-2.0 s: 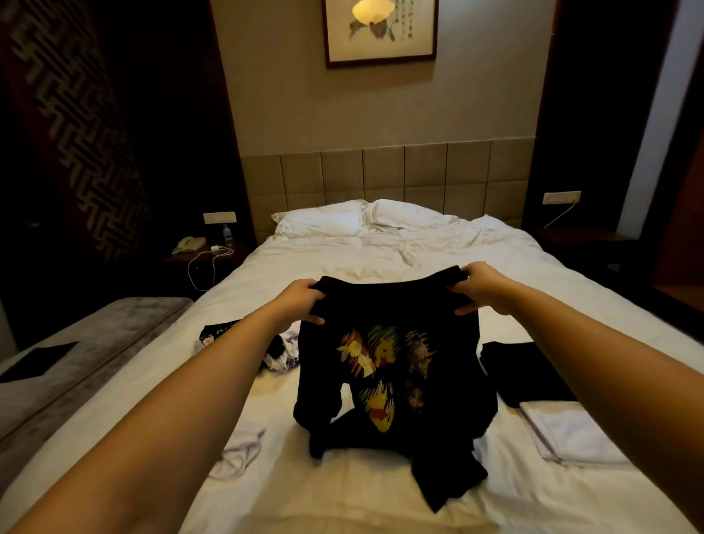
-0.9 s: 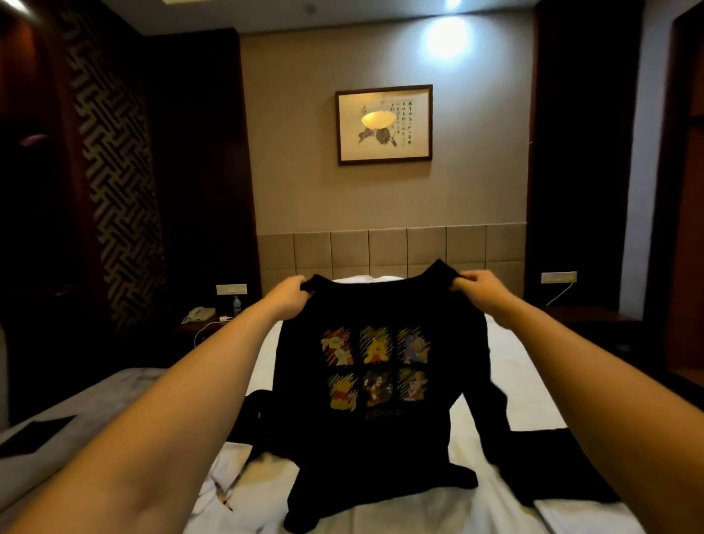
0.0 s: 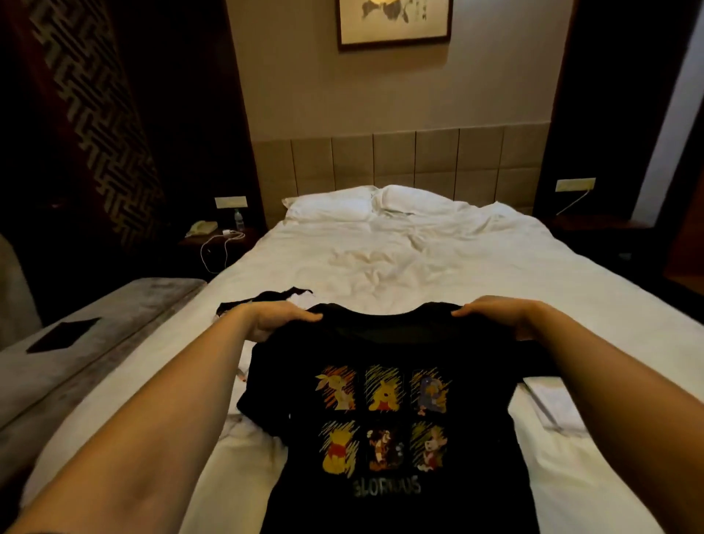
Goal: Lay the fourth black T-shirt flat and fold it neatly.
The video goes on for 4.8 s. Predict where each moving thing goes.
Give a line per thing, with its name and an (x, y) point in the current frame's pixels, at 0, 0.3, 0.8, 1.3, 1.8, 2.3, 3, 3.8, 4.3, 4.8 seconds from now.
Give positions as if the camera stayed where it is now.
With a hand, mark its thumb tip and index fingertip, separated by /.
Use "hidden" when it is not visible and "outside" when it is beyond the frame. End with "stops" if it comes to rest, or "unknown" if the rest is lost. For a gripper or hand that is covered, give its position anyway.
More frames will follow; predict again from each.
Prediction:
black T-shirt with cartoon print: (391, 440) (391, 451) (393, 456) (391, 441) (390, 435) (392, 428) (393, 432) (387, 395) stops
left hand: (322, 321)/(321, 339) (326, 349)/(312, 360) (333, 353)/(326, 359) (337, 339)/(335, 347) (342, 345)/(328, 333) (355, 398)/(352, 389) (362, 502)/(349, 503) (324, 389)/(326, 379) (354, 424)/(346, 403) (341, 396)/(341, 396)
right hand: (454, 314)/(458, 333) (452, 347)/(455, 356) (441, 354)/(443, 356) (430, 336)/(439, 347) (426, 346)/(440, 336) (417, 404)/(422, 394) outside/(444, 507) (449, 396)/(452, 385) (437, 422)/(435, 407) (442, 402)/(440, 408)

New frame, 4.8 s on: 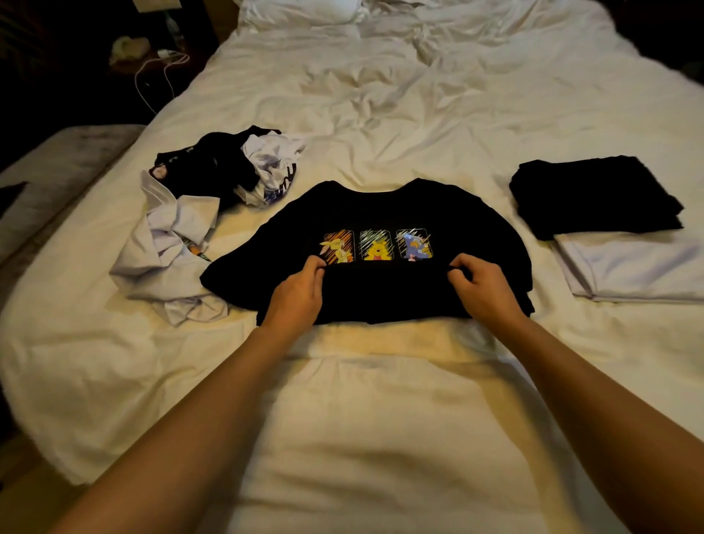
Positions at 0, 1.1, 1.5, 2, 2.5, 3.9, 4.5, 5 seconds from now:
black T-shirt with cartoon print: (380, 259) (380, 271) (385, 305) (379, 340) (381, 329) (397, 301) (436, 309) (449, 319)
left hand: (319, 269)/(320, 267) (320, 315)/(321, 312) (311, 354)/(307, 369) (326, 402)/(320, 398) (377, 379)/(380, 361) (515, 246)/(517, 230) (562, 234)/(574, 217) (590, 233)/(588, 232)
right hand: (451, 272)/(447, 278) (459, 311)/(453, 308) (449, 368)/(458, 387) (432, 413)/(438, 393) (431, 372)/(430, 356) (551, 245)/(559, 241) (607, 255)/(589, 257) (618, 252)/(600, 253)

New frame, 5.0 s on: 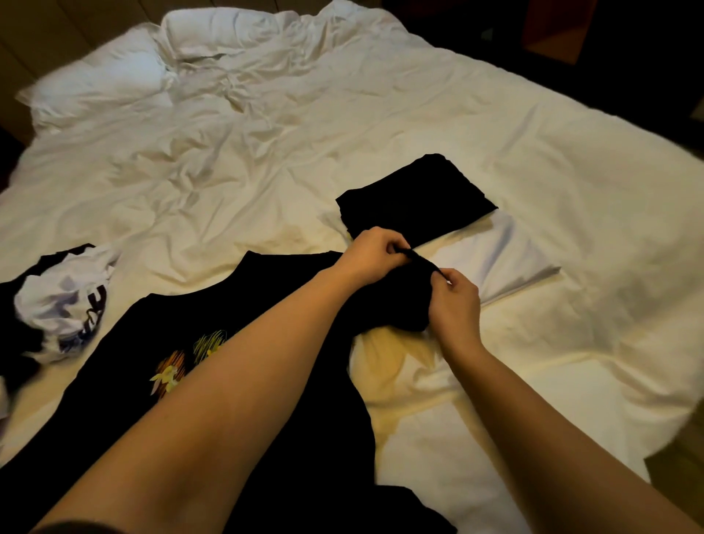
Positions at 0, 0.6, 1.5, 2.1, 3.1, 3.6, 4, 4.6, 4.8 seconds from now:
black T-shirt with cartoon print: (303, 418) (305, 414) (252, 427) (266, 427) (227, 459) (213, 458) (176, 476) (196, 458) (189, 463)
left hand: (409, 256)/(408, 254) (419, 207)/(418, 220) (276, 290)/(280, 303) (282, 297)/(275, 278) (124, 415)/(116, 388) outside outside outside outside
right hand: (436, 272)/(424, 276) (423, 283)/(424, 293) (288, 282)/(304, 290) (305, 301)/(306, 270) (150, 401)/(157, 355) (68, 518)/(65, 472) outside outside outside

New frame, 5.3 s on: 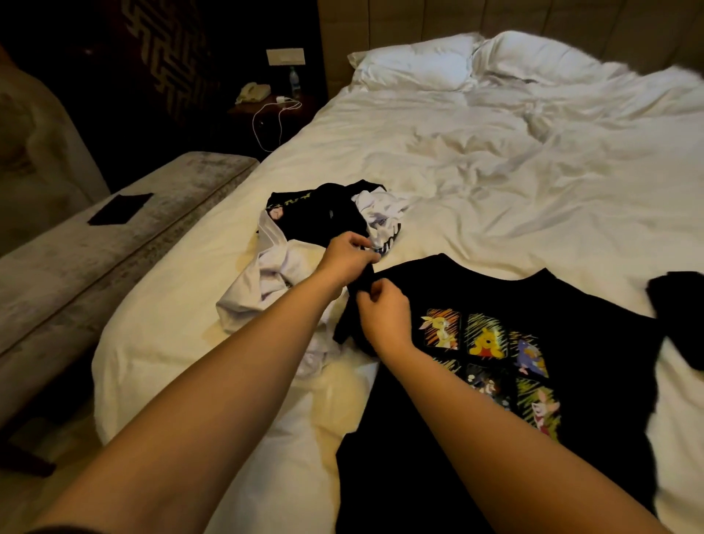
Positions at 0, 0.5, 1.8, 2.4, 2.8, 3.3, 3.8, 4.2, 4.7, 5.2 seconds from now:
black T-shirt with cartoon print: (495, 396) (497, 408) (493, 413) (500, 424) (517, 446) (535, 480) (529, 444) (521, 395) (522, 397) (525, 391)
left hand: (380, 255)/(370, 248) (379, 298)/(367, 313) (419, 296)/(403, 277) (438, 356)/(425, 324) (464, 461)/(452, 414) outside (420, 481)/(415, 470) (438, 382)/(433, 366) (445, 485)/(450, 441) (424, 399)/(426, 394)
right hand: (362, 291)/(367, 296) (459, 317)/(464, 330) (454, 302)/(469, 279) (449, 379)/(462, 337) outside/(503, 451) outside outside/(607, 525) (580, 430)/(584, 391) (569, 505)/(554, 454) (585, 461)/(582, 423)

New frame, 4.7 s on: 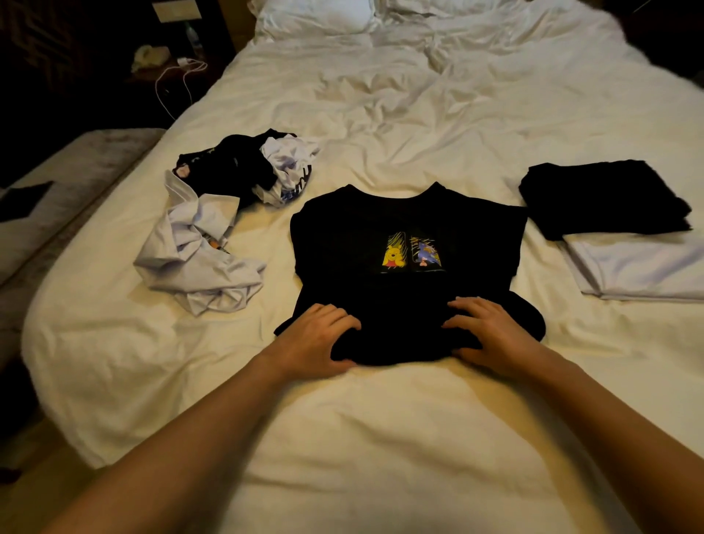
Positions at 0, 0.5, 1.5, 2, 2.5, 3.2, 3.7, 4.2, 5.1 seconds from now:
left hand: (355, 362)/(358, 329) (334, 302)/(335, 298) (329, 312)/(324, 326) (356, 361)/(345, 338) (330, 316)/(321, 329) (323, 314)/(332, 313) (321, 290)/(332, 290) (334, 291)/(330, 278) (326, 240)/(322, 249)
right hand: (451, 353)/(440, 321) (458, 318)/(456, 292) (479, 320)/(477, 325) (475, 303)/(496, 327) (463, 325)/(489, 336) (468, 302)/(483, 320) (466, 289)/(496, 300) (462, 282)/(480, 280) (491, 240)/(489, 250)

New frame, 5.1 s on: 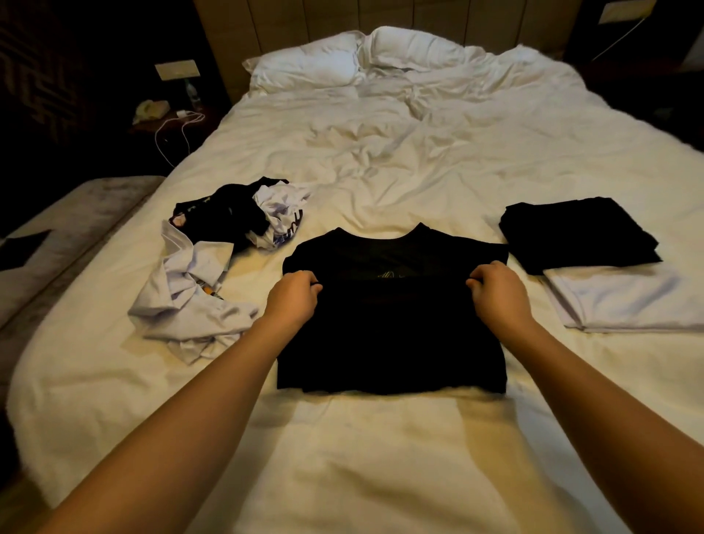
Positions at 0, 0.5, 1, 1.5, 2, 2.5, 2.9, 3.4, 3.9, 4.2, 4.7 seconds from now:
black T-shirt with cartoon print: (393, 317) (394, 306) (397, 297) (399, 294) (399, 289) (410, 283) (418, 277) (413, 280) (410, 284) (397, 289) (406, 288)
left hand: (317, 283)/(313, 292) (321, 256)/(318, 260) (328, 232)/(323, 236) (353, 253)/(349, 238) (462, 262)/(454, 256) (481, 240)/(474, 245) (491, 234)/(487, 238) (500, 243)/(485, 250) (493, 236)/(485, 237) (487, 249)/(476, 231) (408, 298)/(403, 282)
right hand: (474, 278)/(473, 288) (452, 253)/(460, 264) (445, 229)/(454, 235) (453, 256)/(466, 241) (484, 318)/(488, 326) (495, 326)/(510, 344) (487, 320)/(501, 343) (492, 324)/(501, 324) (503, 322)/(506, 335) (502, 316)/(525, 312) (438, 317)/(447, 297)

